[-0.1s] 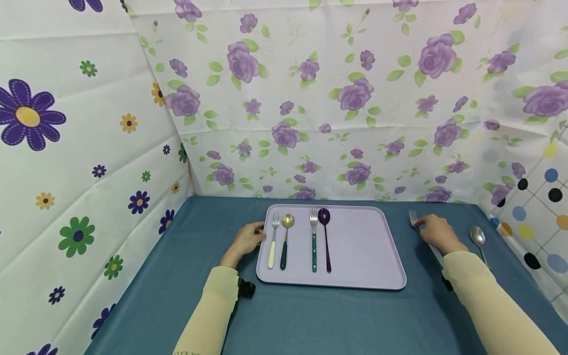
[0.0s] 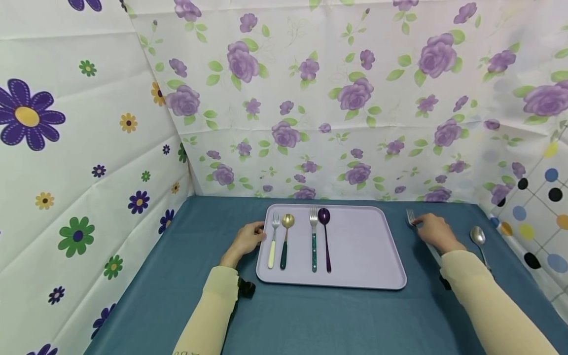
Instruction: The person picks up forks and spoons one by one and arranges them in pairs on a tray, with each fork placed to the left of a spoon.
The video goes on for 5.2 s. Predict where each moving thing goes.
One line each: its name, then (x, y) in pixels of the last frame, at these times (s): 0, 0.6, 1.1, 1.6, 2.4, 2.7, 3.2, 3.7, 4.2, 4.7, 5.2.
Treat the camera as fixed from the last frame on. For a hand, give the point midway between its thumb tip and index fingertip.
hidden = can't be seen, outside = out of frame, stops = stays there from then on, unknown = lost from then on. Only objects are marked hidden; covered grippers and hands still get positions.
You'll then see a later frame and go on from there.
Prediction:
fork with light blue handle: (424, 238) (417, 237) (406, 236) (400, 235) (385, 236) (379, 237) (371, 237) (363, 238) (360, 237) stops
right hand: (412, 227) (403, 225) (393, 225) (388, 224) (375, 223) (370, 224) (361, 223) (353, 224) (350, 225) stops

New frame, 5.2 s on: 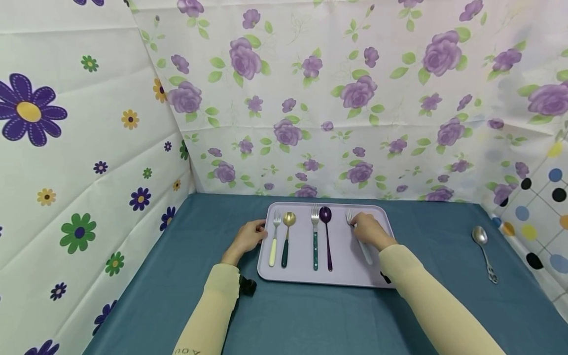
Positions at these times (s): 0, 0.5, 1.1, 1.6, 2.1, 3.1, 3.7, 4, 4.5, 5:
right hand: (349, 225) (351, 230) (347, 234) (347, 233) (347, 234) (353, 224) (370, 221) (379, 221) (390, 223) (402, 224)

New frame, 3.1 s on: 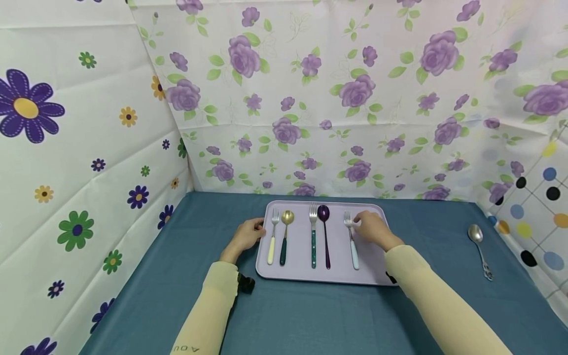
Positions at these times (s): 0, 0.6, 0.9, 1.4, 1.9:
right hand: (351, 223) (368, 220) (376, 220) (388, 222) (399, 222)

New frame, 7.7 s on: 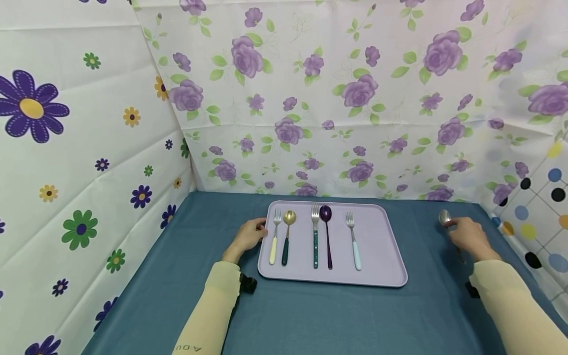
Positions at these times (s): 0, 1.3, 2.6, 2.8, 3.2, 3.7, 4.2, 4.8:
silver spoon with ornate handle: (453, 238) (419, 232) (380, 230) (377, 231) (373, 234) (367, 236) (365, 237) hidden
right hand: (443, 228) (408, 222) (372, 224) (370, 225) (365, 227) (360, 228) (359, 229) unknown

